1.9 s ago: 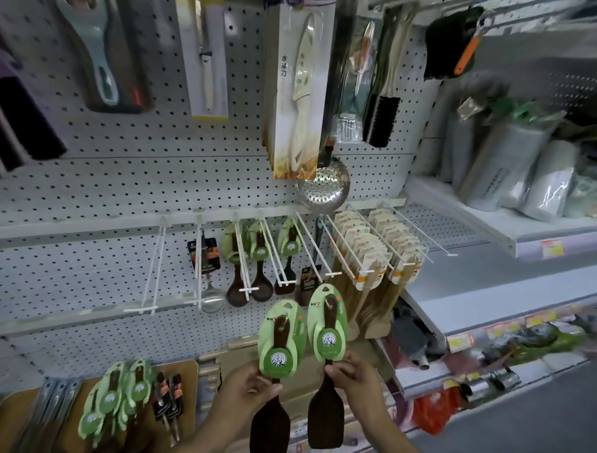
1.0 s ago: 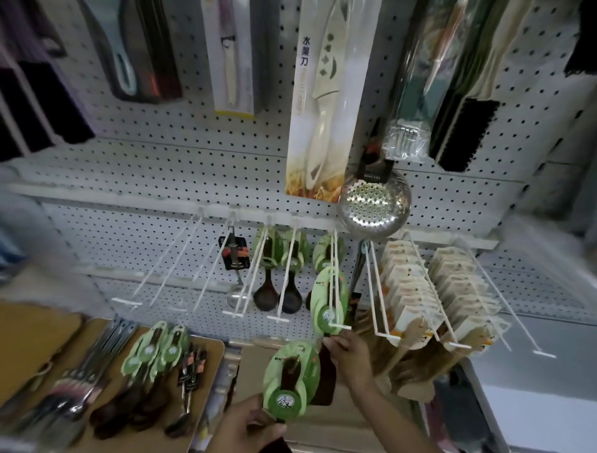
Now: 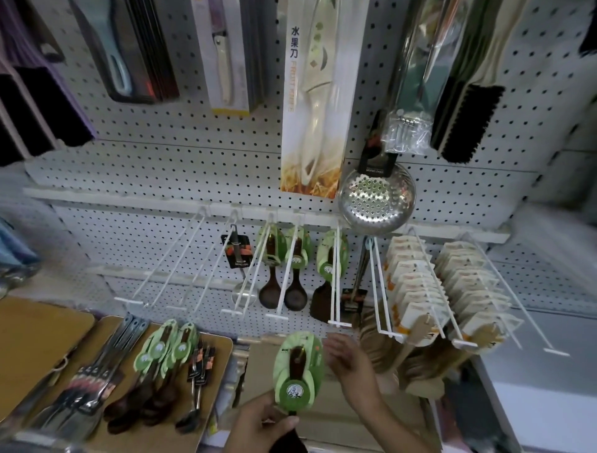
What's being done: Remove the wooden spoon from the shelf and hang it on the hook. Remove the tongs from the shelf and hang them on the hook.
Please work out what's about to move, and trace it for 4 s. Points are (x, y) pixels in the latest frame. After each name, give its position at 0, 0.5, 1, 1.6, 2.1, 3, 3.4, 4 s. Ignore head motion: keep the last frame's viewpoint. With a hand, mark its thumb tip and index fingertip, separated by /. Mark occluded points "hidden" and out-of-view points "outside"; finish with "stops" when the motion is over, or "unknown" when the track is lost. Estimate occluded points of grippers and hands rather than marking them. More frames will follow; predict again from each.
dark wooden spatula with green card: (294, 402) (303, 395) (322, 402) (320, 369) (326, 321) (330, 279) stops
left hand: (306, 424)/(304, 399) (307, 408)/(309, 395) (319, 430)/(324, 426) (316, 393)/(323, 388) (320, 340)/(322, 335) (244, 368)/(247, 340) (143, 425)/(146, 391) outside
right hand: (336, 361)/(332, 345) (318, 392)/(314, 364) (322, 383)/(326, 368) (323, 345)/(327, 332) (329, 298)/(331, 294) (281, 361)/(273, 339) (181, 408)/(173, 376) outside

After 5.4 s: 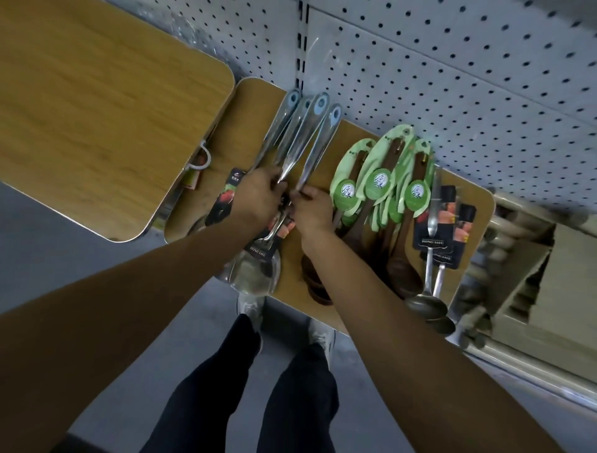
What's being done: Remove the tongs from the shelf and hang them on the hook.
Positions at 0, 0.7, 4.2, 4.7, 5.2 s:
steel turner with blue handle: (292, 199) (376, 208) hidden hidden hidden
steel turner with blue handle: (280, 182) (274, 205) hidden hidden hidden
left hand: (281, 184)/(283, 185) (280, 203)/(289, 206) unknown
right hand: (291, 191)/(286, 192) (352, 230)/(349, 241) unknown

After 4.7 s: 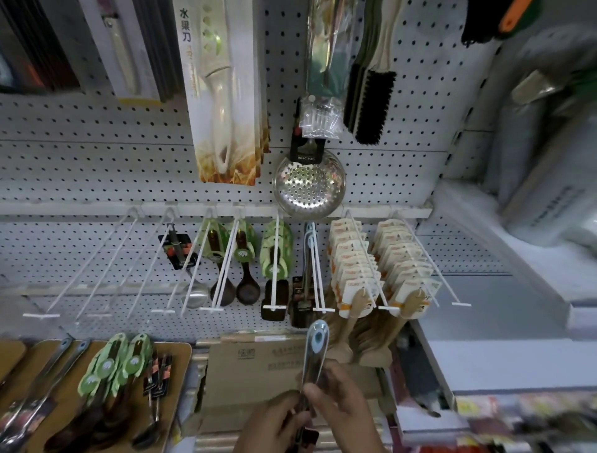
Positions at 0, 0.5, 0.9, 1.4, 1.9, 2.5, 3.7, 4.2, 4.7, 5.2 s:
steel turner with blue handle: (309, 397) (317, 393) (313, 386) (310, 333) (308, 320) (311, 291) stops
steel turner with blue handle: (42, 400) (42, 400) (42, 400) (42, 400) (42, 400) (42, 400) (42, 400) (42, 400) (38, 406) (49, 413)
steel turner with blue handle: (26, 394) (26, 394) (26, 394) (26, 394) (26, 394) (26, 394) (26, 394) (26, 394) (22, 400) (35, 407)
left hand: (311, 409)/(319, 393) (312, 412)/(315, 412) (309, 400)/(312, 402) (301, 339)/(305, 336) (298, 328)/(302, 326) (238, 369)/(239, 338) outside outside outside/(1, 404) (22, 407)/(23, 405)
right hand: (304, 383)/(302, 377) (315, 361)/(322, 371) (309, 341)/(313, 350) (313, 316)/(311, 322) (315, 293)/(310, 299) (270, 353)/(265, 330) outside outside (19, 406)/(33, 406) (31, 408)/(37, 406)

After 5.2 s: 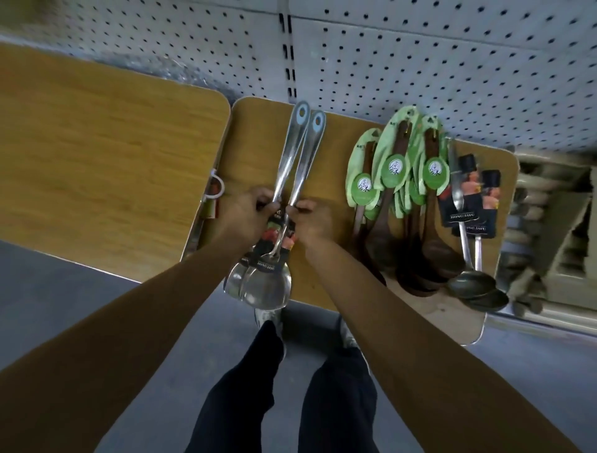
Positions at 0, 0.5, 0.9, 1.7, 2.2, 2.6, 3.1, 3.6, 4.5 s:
steel turner with blue handle: (289, 213) (302, 276) (590, 442) hidden hidden hidden hidden hidden hidden
steel turner with blue handle: (274, 204) (269, 258) (406, 420) hidden hidden hidden hidden hidden hidden
left hand: (275, 206)/(279, 205) (272, 282)/(289, 281) unknown
right hand: (288, 210)/(291, 207) (302, 258)/(328, 311) unknown

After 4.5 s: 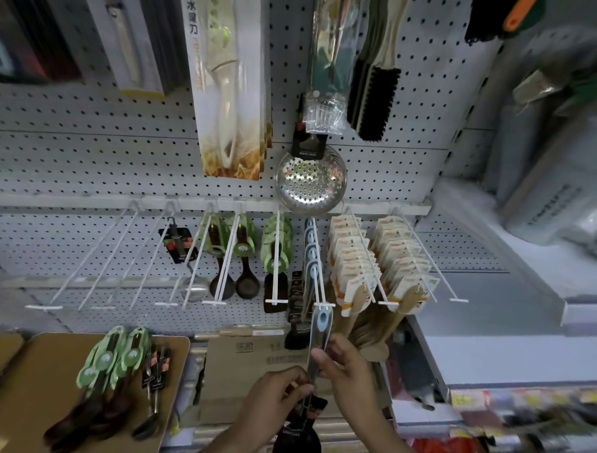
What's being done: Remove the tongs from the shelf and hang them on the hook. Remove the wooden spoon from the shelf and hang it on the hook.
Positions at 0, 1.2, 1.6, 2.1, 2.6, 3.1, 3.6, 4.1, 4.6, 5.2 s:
steel turner with blue handle: (309, 383) (307, 349) (306, 324) (317, 321) stops
dark wooden ladle with green card: (98, 378) (98, 378) (98, 378) (98, 378) (98, 378) (98, 378) (98, 378) (98, 378) (98, 373) (19, 394)
dark wooden ladle with green card: (125, 377) (125, 377) (125, 377) (125, 377) (125, 377) (125, 377) (125, 377) (125, 377) (126, 372) (104, 370)
left hand: (314, 389)/(309, 390) (309, 355)/(309, 361) (296, 373)/(296, 337) (210, 382)/(205, 347) outside/(35, 443) outside outside (5, 448)/(19, 426) (77, 395)/(77, 398) (16, 403)/(18, 397)
right hand: (313, 351)/(310, 346) (311, 308)/(312, 311) (315, 335)/(317, 320) (247, 365)/(235, 337) outside/(87, 414) outside outside (46, 433)/(57, 411) (112, 384)/(125, 380) (93, 386)/(96, 382)

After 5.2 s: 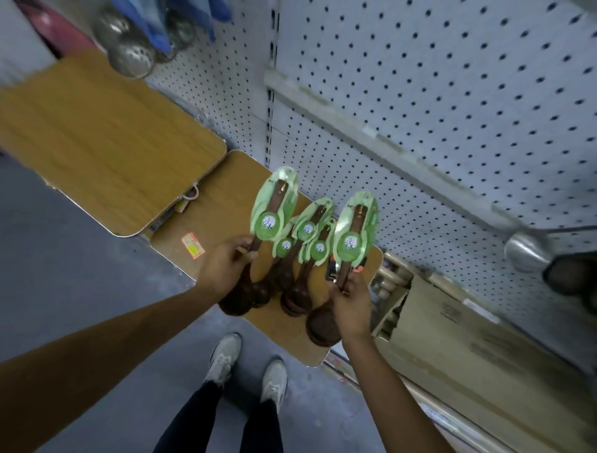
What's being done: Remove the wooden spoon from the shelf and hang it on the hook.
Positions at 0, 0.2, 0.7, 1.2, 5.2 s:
dark wooden ladle with green card: (257, 243) (257, 257) (335, 444) outside outside
dark wooden ladle with green card: (343, 271) (347, 285) outside outside outside
left hand: (255, 253)/(257, 247) (256, 267)/(260, 266) (329, 445)/outside outside unknown
right hand: (330, 284)/(335, 282) (347, 292)/(349, 293) outside outside outside

